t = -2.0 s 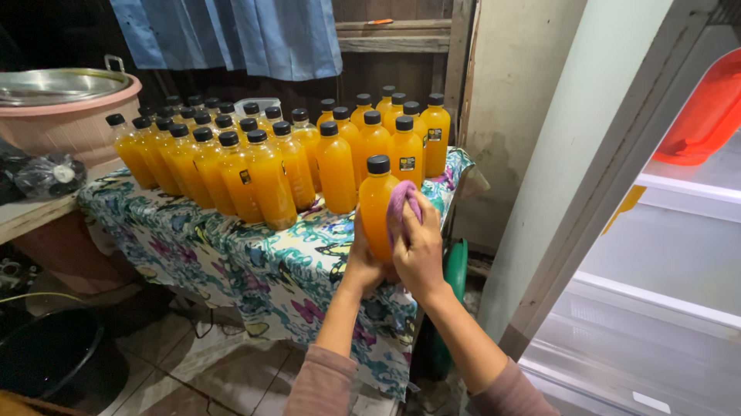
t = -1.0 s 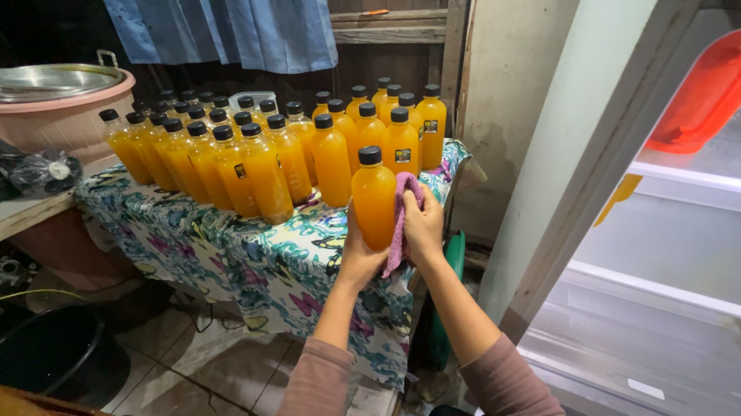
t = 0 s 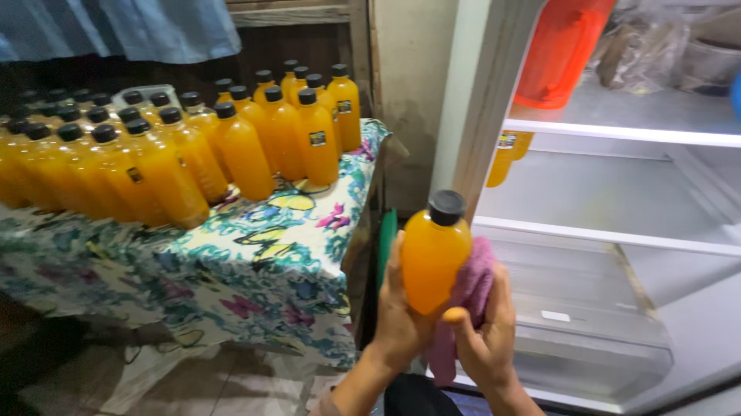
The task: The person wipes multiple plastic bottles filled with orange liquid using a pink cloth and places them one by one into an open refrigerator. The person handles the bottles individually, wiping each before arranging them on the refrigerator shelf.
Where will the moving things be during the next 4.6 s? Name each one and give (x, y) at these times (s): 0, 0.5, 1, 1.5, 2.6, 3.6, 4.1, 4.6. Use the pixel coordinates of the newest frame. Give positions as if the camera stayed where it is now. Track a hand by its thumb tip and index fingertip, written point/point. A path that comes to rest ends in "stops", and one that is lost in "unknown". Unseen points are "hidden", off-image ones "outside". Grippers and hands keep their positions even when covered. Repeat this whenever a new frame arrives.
pink cloth: (465, 295) (573, 272) (575, 236) (567, 197) (531, 170) (510, 255) (305, 219) (301, 229)
orange juice bottle with black cap: (434, 257) (560, 227) (589, 183) (558, 162) (522, 159) (511, 153) stops
left hand: (452, 287)/(400, 231) (544, 282)/(519, 211) (550, 216)/(556, 169) (543, 197)/(525, 155) (513, 193)/(504, 164) (403, 269)/(401, 255) (223, 228)/(201, 218) (278, 159)/(223, 154)
right hand: (449, 307)/(471, 261) (553, 247)/(584, 202) (575, 208)/(602, 179) (546, 169)/(579, 156) (515, 166)/(543, 150) (506, 240)/(513, 227) (315, 179)/(286, 184) (305, 191)/(282, 200)

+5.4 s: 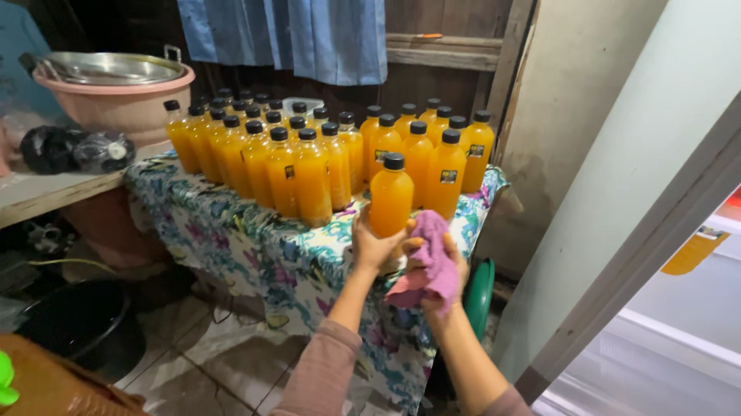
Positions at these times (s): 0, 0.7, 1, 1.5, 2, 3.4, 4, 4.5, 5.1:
pink cloth: (428, 263) (416, 242) (426, 274) (440, 269) (456, 238) (444, 249) (479, 340) (667, 414) outside
orange juice bottle with black cap: (390, 199) (400, 223) (413, 232) (423, 232) (433, 242) (422, 237) (487, 251) (630, 372) outside
left hand: (408, 229)/(378, 204) (393, 234)/(397, 219) (413, 244)/(393, 214) (420, 250)/(410, 219) (424, 258)/(417, 218) (430, 260)/(408, 216) (502, 283)/(455, 221) (600, 400)/(585, 310) (708, 345)/(692, 300)
right hand: (453, 236)/(422, 222) (416, 225)/(437, 203) (430, 255)/(445, 223) (444, 251)/(454, 224) (453, 232)/(468, 204) (455, 204)/(447, 189) (522, 292)/(493, 276) outside/(666, 332) outside

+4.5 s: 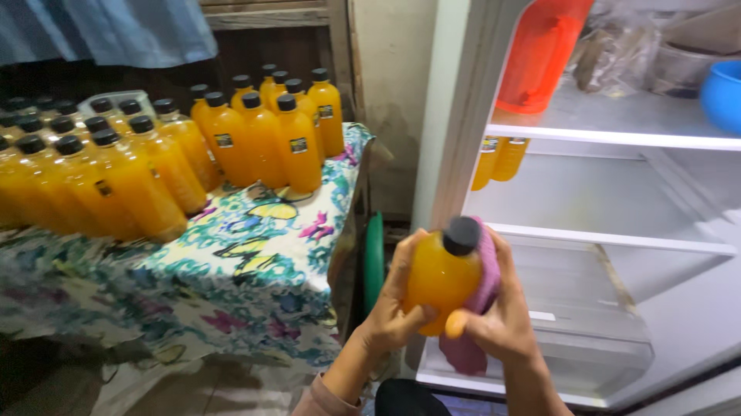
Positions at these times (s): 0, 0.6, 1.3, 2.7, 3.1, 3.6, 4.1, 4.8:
pink cloth: (477, 300) (578, 244) (548, 196) (553, 203) (455, 243) (317, 208) (328, 209) (344, 239)
orange juice bottle with black cap: (443, 277) (609, 211) (554, 171) (518, 167) stops
orange juice bottle with black cap: (298, 147) (298, 147) (298, 147) (298, 147) (298, 147) (298, 147) (303, 127) (287, 175)
left hand: (434, 307)/(421, 234) (526, 231)/(513, 199) (521, 258)/(511, 227) (516, 294)/(523, 260) (352, 239)/(342, 224) (275, 174)/(260, 165) (331, 144)/(281, 129) (302, 188)/(264, 155)
right hand: (456, 321)/(475, 233) (611, 210)/(670, 210) (544, 160)/(598, 160) (564, 187)/(578, 178) (472, 239)/(466, 199) (342, 171)/(312, 169) (342, 175)/(316, 170) (365, 204)/(336, 196)

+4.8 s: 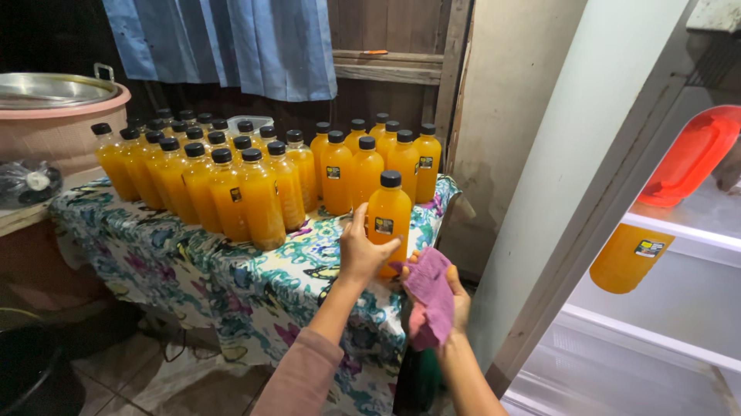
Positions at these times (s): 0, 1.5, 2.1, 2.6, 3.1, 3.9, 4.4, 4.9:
pink cloth: (428, 296) (435, 357) (438, 367) (445, 351) (430, 404) outside (683, 411) (695, 338)
orange juice bottle with black cap: (388, 224) (410, 381) (413, 405) (416, 362) (410, 337) (572, 396) outside outside
left hand: (397, 238)/(369, 203) (409, 387)/(400, 326) (389, 410)/(397, 332) (454, 409)/(408, 325) (422, 352)/(405, 314) outside/(577, 347) (666, 345)/(637, 311) (611, 352)/(601, 310)
right hand: (456, 265)/(426, 252) (432, 319)/(406, 301) (421, 382)/(378, 337) (422, 319)/(415, 301) (450, 365)/(435, 322) outside/(590, 377) (711, 358)/outside (719, 297)/outside

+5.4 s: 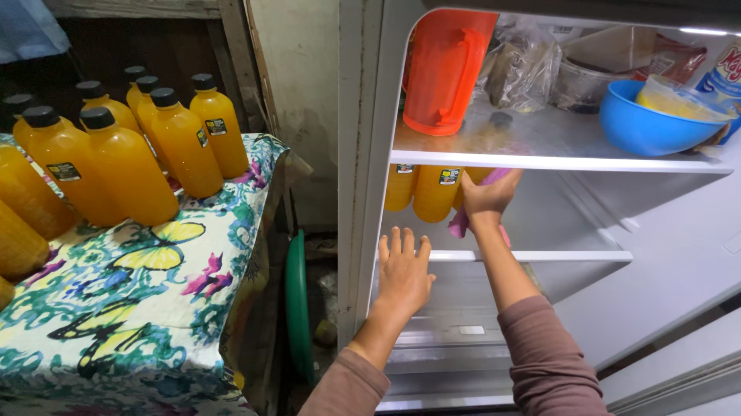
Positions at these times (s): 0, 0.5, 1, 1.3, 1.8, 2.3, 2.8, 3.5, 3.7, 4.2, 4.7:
pink cloth: (477, 199) (471, 206) (464, 204) (461, 205) (463, 205) (470, 203) (481, 204) (471, 192) (453, 186) (446, 188) (452, 195)
orange juice bottle with black cap: (437, 192) (437, 192) (437, 192) (437, 192) (437, 192) (442, 192) (464, 185) (457, 181) (482, 183) stops
left hand: (432, 278)/(423, 238) (430, 281)/(423, 237) (423, 281)/(423, 240) (422, 278)/(424, 237) (416, 279)/(423, 238) (415, 280)/(424, 239) (414, 280)/(424, 238) (440, 276)/(422, 239) (441, 241)/(405, 206) (432, 236)/(396, 188) (430, 223)/(380, 187)
right hand: (460, 167)/(511, 154) (461, 185)/(494, 164) (454, 173)/(478, 164) (460, 165)/(465, 165) (469, 158)/(470, 156) (432, 192)/(474, 165) (457, 176)/(489, 166) (459, 161)/(484, 159) (427, 176)/(463, 157) (420, 178)/(445, 175) (434, 187)/(456, 185)

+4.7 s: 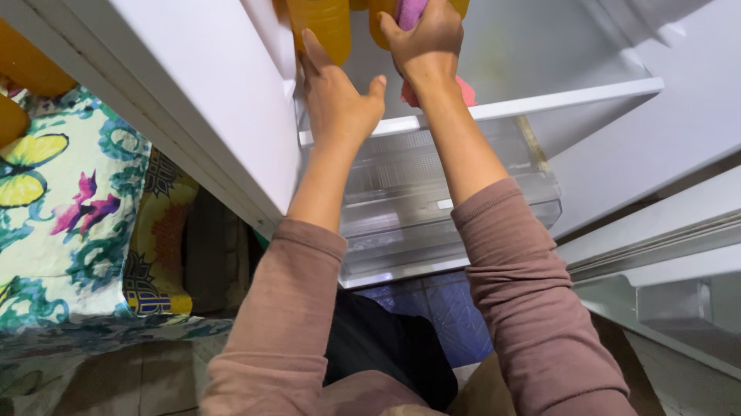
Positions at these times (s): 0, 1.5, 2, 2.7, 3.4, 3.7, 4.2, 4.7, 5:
pink cloth: (412, 29) (414, 17) (441, 39) (429, 62) (413, 37) (411, 45) (463, 40) (226, 240) (98, 214)
orange juice bottle with black cap: (384, 23) (367, 2) (367, 2) hidden hidden hidden hidden hidden hidden
orange juice bottle with black cap: (459, 8) hidden outside (381, 26) (372, 21) stops
left hand: (380, 77)/(297, 27) (378, 101)/(308, 37) (379, 101)/(311, 37) (379, 107)/(314, 46) (373, 103)/(308, 45) (374, 103)/(308, 44) (389, 102)/(345, 47) (207, 290)/(203, 270) outside
right hand: (384, 20)/(417, 12) outside (422, 0)/outside (408, 39)/(410, 4) outside outside outside (218, 186)/(231, 162) (108, 159)/(89, 159)

